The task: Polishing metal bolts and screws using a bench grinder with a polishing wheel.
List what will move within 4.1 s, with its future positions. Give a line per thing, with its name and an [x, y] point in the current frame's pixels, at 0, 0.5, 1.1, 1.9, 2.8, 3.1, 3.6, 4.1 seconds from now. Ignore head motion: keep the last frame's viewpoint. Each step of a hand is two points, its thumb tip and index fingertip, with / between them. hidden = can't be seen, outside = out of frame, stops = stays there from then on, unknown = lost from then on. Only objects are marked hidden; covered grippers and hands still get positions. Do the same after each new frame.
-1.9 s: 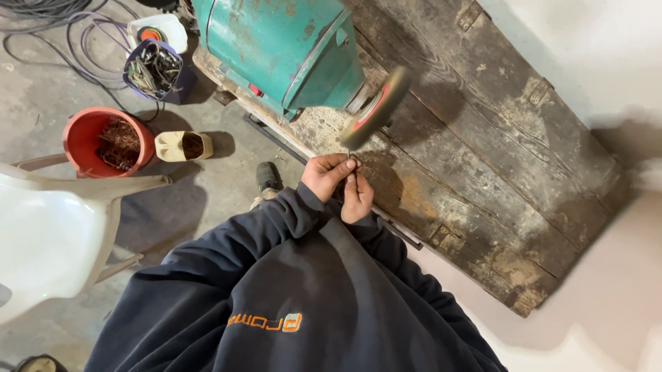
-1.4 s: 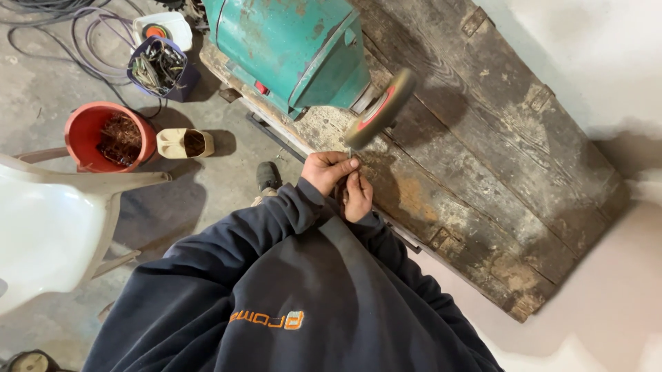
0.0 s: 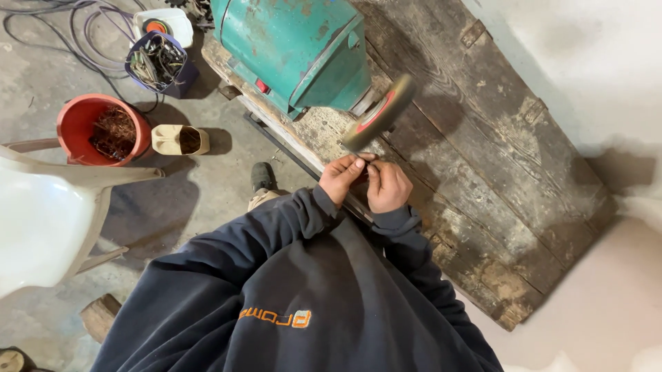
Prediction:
left hand: [361, 162]/[373, 158] [364, 165]/[375, 162] [365, 167]/[374, 166] [364, 165]/[371, 169] [361, 164]/[371, 161] [361, 165]/[370, 163] [363, 167]/[372, 165] [369, 170]/[375, 172]
right hand: [371, 165]/[375, 164] [375, 166]/[368, 164] [373, 170]/[374, 171] [372, 168]/[372, 168] [368, 167]/[371, 165] [368, 170]/[374, 172] [369, 171]/[375, 170] [385, 168]/[384, 168]

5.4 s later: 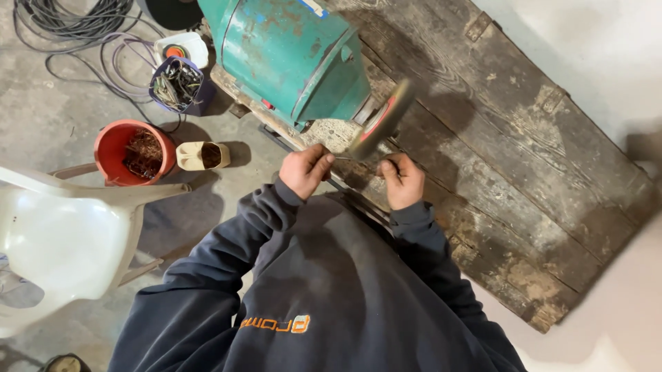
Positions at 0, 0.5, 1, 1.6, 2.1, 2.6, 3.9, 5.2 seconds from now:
thin metal screw: [354, 161] [354, 160] [334, 161] [312, 166] [320, 163] [328, 160] [334, 175] [371, 166]
left hand: [332, 155]/[327, 165] [328, 149]/[326, 168] [307, 148]/[306, 170] [287, 154]/[288, 174] [294, 149]/[295, 172] [301, 153]/[307, 165] [310, 171]/[314, 172] [367, 169]/[378, 166]
right hand: [384, 162]/[384, 163] [385, 161]/[385, 162] [366, 163]/[365, 170] [348, 162]/[339, 172] [357, 159]/[350, 177] [361, 164]/[356, 165] [363, 184]/[366, 179] [378, 169]/[382, 168]

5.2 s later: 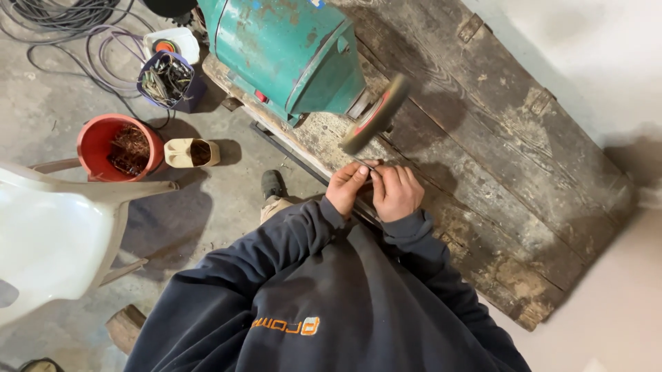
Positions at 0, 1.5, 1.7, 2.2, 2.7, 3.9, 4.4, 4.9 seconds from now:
thin metal screw: [367, 166] [365, 161] [363, 162] [363, 170] [364, 169] [308, 226] [283, 206] hidden
left hand: [363, 169]/[374, 166] [365, 165]/[369, 172] [360, 165]/[367, 169] [359, 169]/[364, 176] [363, 178]/[369, 180] [287, 216]/[288, 209] [205, 289]/[203, 292] [209, 281]/[209, 279]
right hand: [374, 171]/[378, 170] [378, 168]/[370, 167] [368, 173]/[372, 170] [373, 177]/[369, 184] [367, 185]/[354, 181] [319, 233]/[318, 238] [294, 209]/[301, 211] [312, 203]/[319, 206]

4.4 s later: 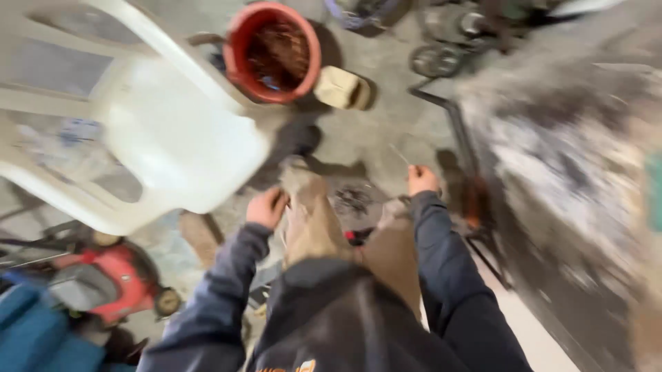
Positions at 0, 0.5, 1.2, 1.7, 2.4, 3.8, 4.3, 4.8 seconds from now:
long silver hex-head lag screw: hidden hidden hidden hidden hidden [406, 206] [427, 266] [445, 250]
long grey metal bolt: hidden hidden hidden hidden hidden [407, 204] [430, 253] [398, 185]
left hand: [288, 204]/[285, 202] [295, 197]/[295, 192] [341, 188]/[341, 182] [384, 191]/[389, 191] [384, 186]/[388, 188] [403, 208]/[406, 208] [428, 256]/[433, 255] [404, 186]/[416, 183]
right hand: [411, 171]/[414, 174] [426, 163]/[428, 168] [347, 238]/[343, 237] [328, 224]/[325, 225] [328, 221]/[324, 221] [332, 226]/[330, 224] [424, 266]/[432, 268] [447, 244]/[451, 242]

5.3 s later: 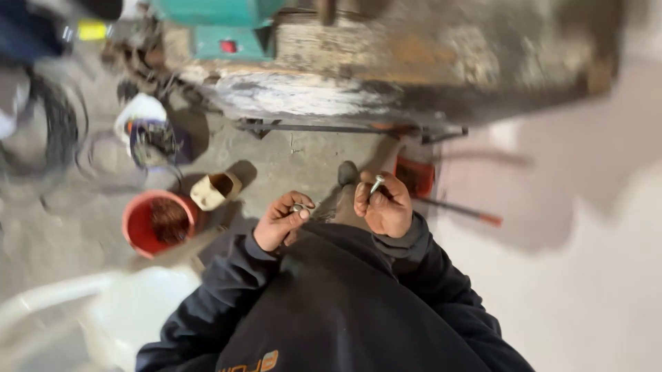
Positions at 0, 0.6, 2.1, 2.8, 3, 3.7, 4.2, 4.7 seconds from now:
long silver hex-head lag screw: [376, 185] [254, 162] [135, 151] [186, 117] [192, 123] [209, 105] [204, 119] [184, 128]
long grey metal bolt: [301, 208] [214, 190] hidden hidden hidden [134, 148] [92, 177] [125, 221]
left hand: [302, 205]/[308, 197] [217, 187]/[221, 182] [129, 160]/[138, 151] [153, 137]/[167, 131] [162, 139]/[165, 134] [115, 148]/[128, 119] [95, 184]/[71, 163] [116, 228]/[103, 220]
right hand: [381, 194]/[372, 174] [254, 159]/[259, 160] [144, 162]/[147, 159] [191, 121]/[189, 123] [205, 128]/[203, 125] [216, 100]/[218, 94] [198, 128]/[200, 122] [187, 130]/[190, 117]

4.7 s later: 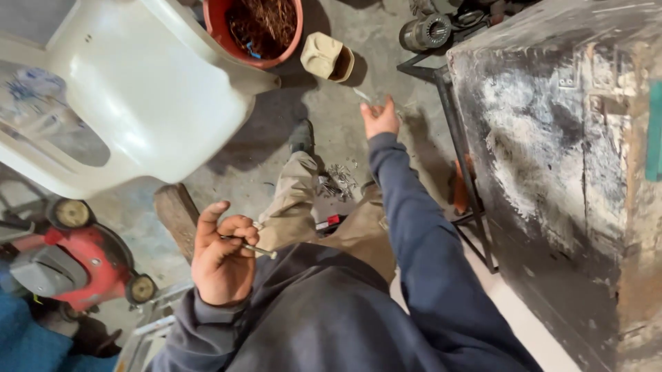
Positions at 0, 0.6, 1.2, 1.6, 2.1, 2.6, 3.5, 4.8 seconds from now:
long grey metal bolt: [253, 248] [500, 326] outside outside outside outside [544, 362] [565, 348]
left hand: [234, 244]/[224, 205] [497, 315]/[506, 274] outside [500, 369]/[510, 360] outside outside [533, 354]/[521, 345] [561, 369]/[546, 359]
right hand: [365, 106]/[383, 97] [494, 333]/[504, 315] outside outside outside outside outside [570, 360]/[542, 357]

